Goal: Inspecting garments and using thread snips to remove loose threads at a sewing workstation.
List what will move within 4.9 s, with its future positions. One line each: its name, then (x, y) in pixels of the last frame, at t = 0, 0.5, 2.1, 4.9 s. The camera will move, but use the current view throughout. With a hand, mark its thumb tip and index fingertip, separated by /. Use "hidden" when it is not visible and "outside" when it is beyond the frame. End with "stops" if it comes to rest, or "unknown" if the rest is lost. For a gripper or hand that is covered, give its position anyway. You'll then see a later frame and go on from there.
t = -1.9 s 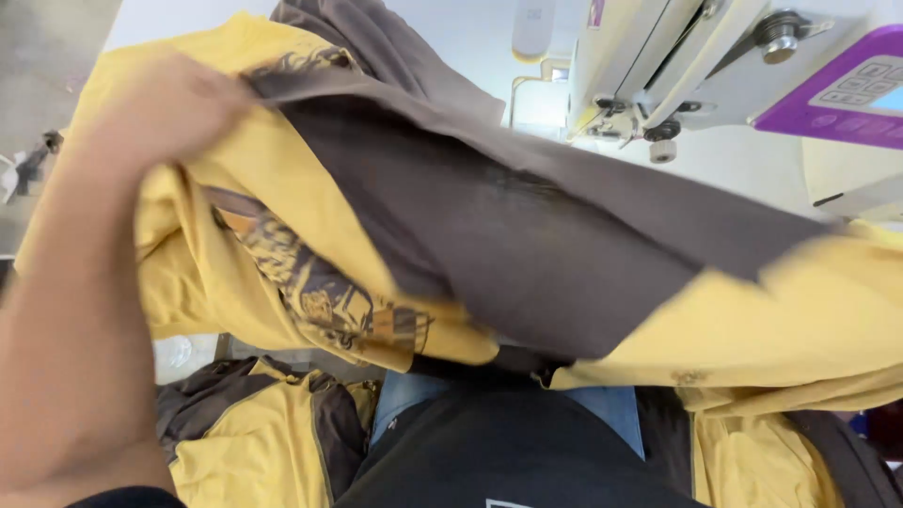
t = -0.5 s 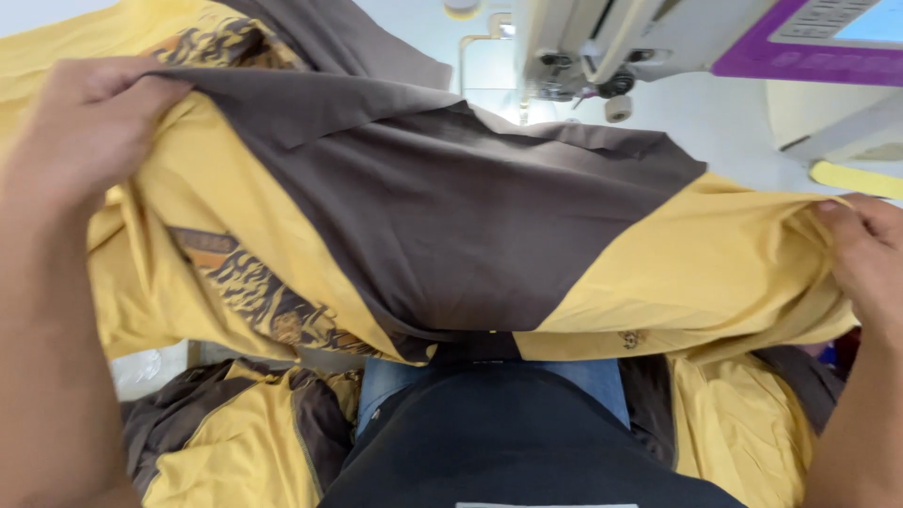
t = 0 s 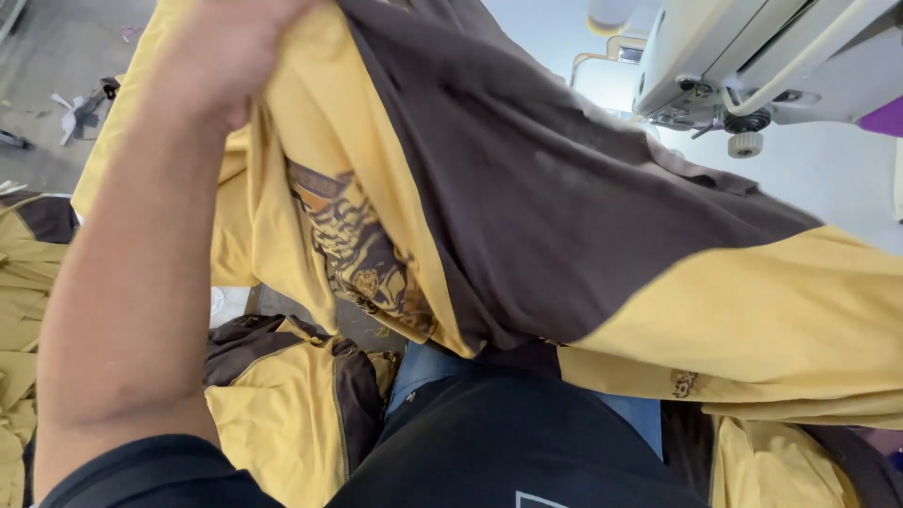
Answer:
yellow and dark gray printed shirt: (480, 209) (456, 194) (460, 215) (444, 195)

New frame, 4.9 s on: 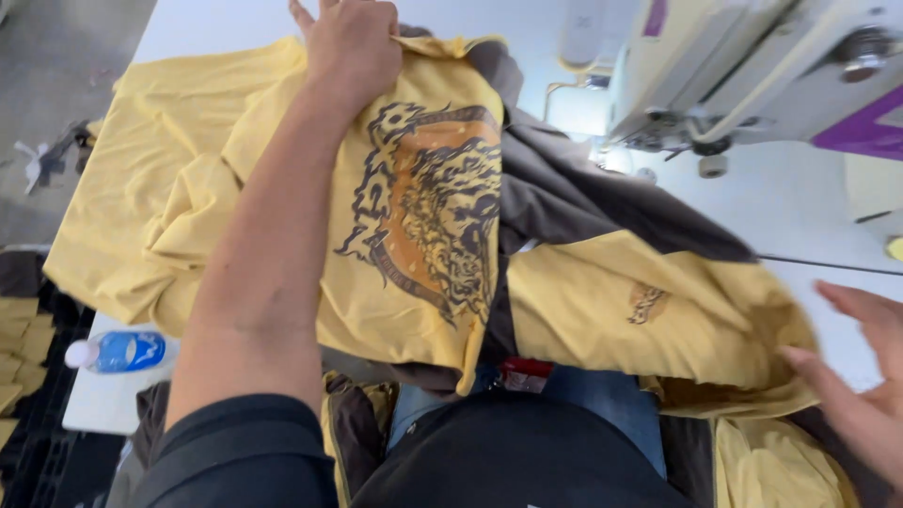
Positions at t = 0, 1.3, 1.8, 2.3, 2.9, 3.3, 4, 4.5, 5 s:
yellow and dark gray printed shirt: (423, 226) (464, 238) (457, 235) (464, 219) (477, 225) (486, 228) (481, 219) (440, 205) (413, 223)
left hand: (372, 39)/(389, 54) (468, 122)/(428, 107) (512, 177)/(506, 132) unknown
right hand: (794, 349)/(826, 286) (754, 248)/(751, 252) (717, 222)/(726, 213) (652, 258)/(666, 206) (739, 257)/(754, 204) (775, 309)/(780, 305) (789, 300)/(786, 304) (596, 309)/(579, 277) (558, 291)/(543, 258)

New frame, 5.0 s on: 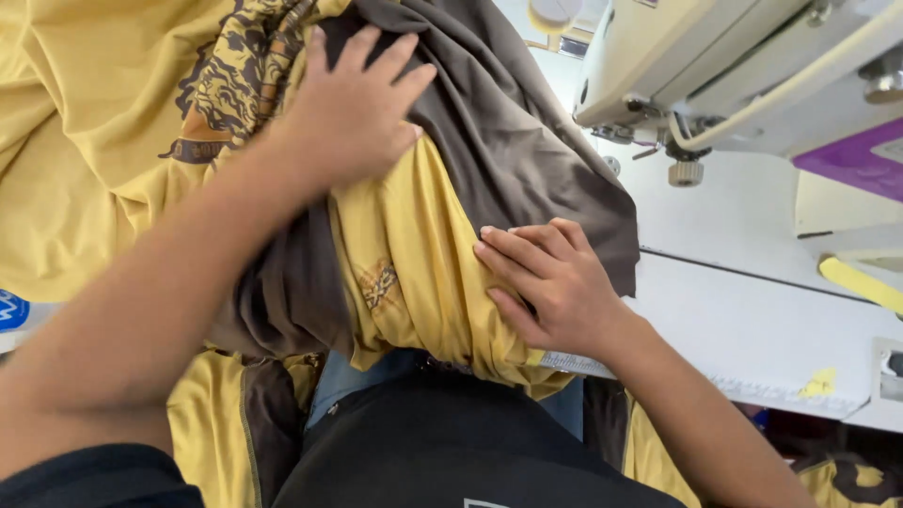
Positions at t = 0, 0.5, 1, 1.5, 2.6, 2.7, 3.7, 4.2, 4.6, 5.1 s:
yellow and dark gray printed shirt: (325, 190) (294, 174) (306, 169) (304, 164) (231, 161) (250, 148) (272, 95) (297, 82) (298, 84) (288, 96)
left hand: (425, 131)/(430, 67) (450, 217)/(450, 140) (446, 199)/(450, 137) (438, 195)/(450, 137) outside unknown
right hand: (489, 289)/(477, 249) (480, 288)/(472, 255) (487, 293)/(478, 257) (492, 284)/(477, 258) (452, 340)/(464, 279) (456, 339)/(472, 279) (469, 182)/(463, 150) (478, 180)/(470, 148) (485, 177)/(480, 144) (480, 177)/(473, 147)

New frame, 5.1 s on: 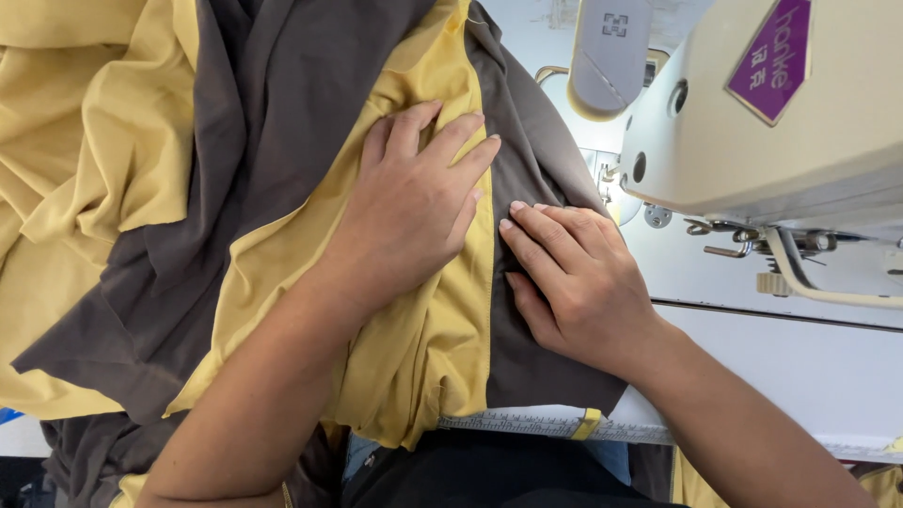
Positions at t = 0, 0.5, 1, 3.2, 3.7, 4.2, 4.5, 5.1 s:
yellow and dark gray printed shirt: (275, 198) (273, 202) (270, 207) (273, 225) (292, 204) (324, 181) (330, 177) (325, 190)
black thread snips: hidden hidden hidden hidden (494, 324) (519, 304) stops
left hand: (476, 186)/(490, 142) (488, 223)/(488, 140) (481, 181)/(490, 137) (518, 193)/(537, 160) (504, 189)/(533, 148) (508, 171)/(544, 169) (529, 183)/(554, 139) (530, 200)/(541, 112)

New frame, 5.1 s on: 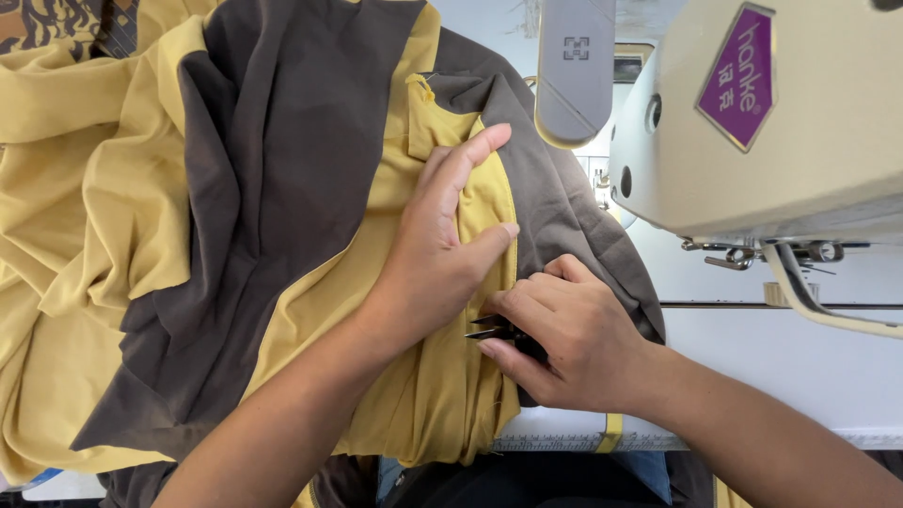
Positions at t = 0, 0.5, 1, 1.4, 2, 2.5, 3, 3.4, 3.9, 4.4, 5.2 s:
black thread snips: (506, 332) (506, 333) (510, 332) (566, 293) (566, 290) (566, 288) (566, 289) (567, 290) (571, 291) (578, 279) (597, 241)
left hand: (506, 223)/(508, 132) (498, 221)/(510, 136) (494, 215)/(517, 139) (509, 219)/(523, 141) (509, 222)/(526, 141) (506, 226)/(532, 146) (508, 226)/(528, 147) (507, 228)/(531, 151) (512, 233)/(537, 152) (516, 223)/(532, 149) (525, 244)/(556, 169)
right hand: (483, 341)/(493, 318) (484, 343)/(490, 317) (489, 345)/(489, 314) (554, 251)/(519, 293) (555, 246)/(528, 295) (551, 243)/(529, 294) (550, 246)/(530, 295) (548, 247)/(529, 295) (541, 242)/(541, 297) (568, 235)/(540, 281) (553, 235)/(574, 257)

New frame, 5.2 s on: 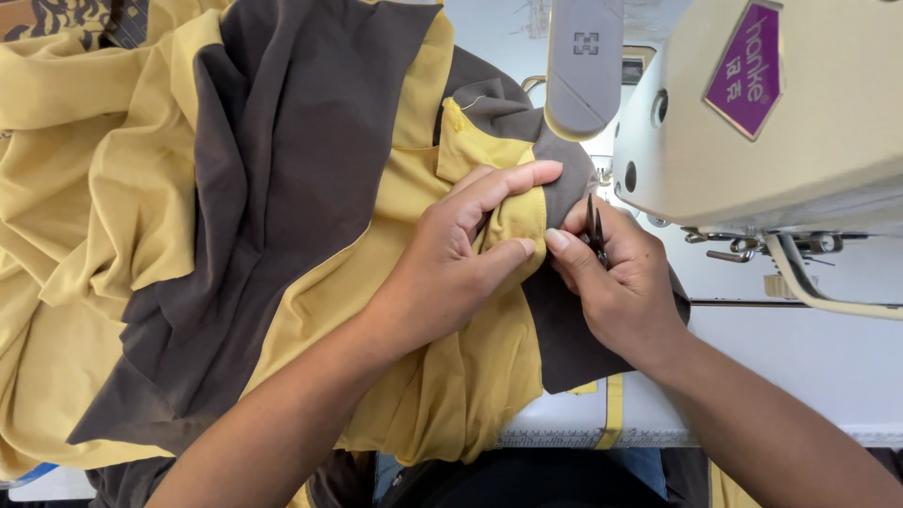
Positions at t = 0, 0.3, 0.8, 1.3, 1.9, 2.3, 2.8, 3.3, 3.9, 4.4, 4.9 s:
yellow and dark gray printed shirt: (296, 240) (295, 240) (267, 255) (230, 325) (262, 272) (278, 249) (282, 246) (288, 239) (298, 237) (287, 247) (256, 281)
black thread snips: (597, 240) (594, 240) (585, 273) (599, 491) (562, 369) (558, 362) (560, 362) (592, 303) (589, 304) (616, 324) (561, 252)
left hand: (526, 240)/(558, 167) (519, 240)/(556, 169) (512, 200)/(494, 112) (487, 314)/(482, 270) (517, 235)/(513, 173) (523, 241)/(513, 163) (497, 199)/(508, 166) (484, 184)/(489, 183) (498, 218)/(507, 206) (502, 239)/(514, 198) (484, 227)/(509, 201)
right hand: (553, 234)/(574, 255) (551, 235)/(570, 254) (539, 257)/(537, 249) (567, 489)/(551, 438) (538, 356)/(519, 326) (549, 340)/(517, 311) (549, 338)/(520, 310) (586, 296)/(561, 241) (587, 301)/(565, 242) (575, 298)/(564, 279) (513, 252)/(526, 272)

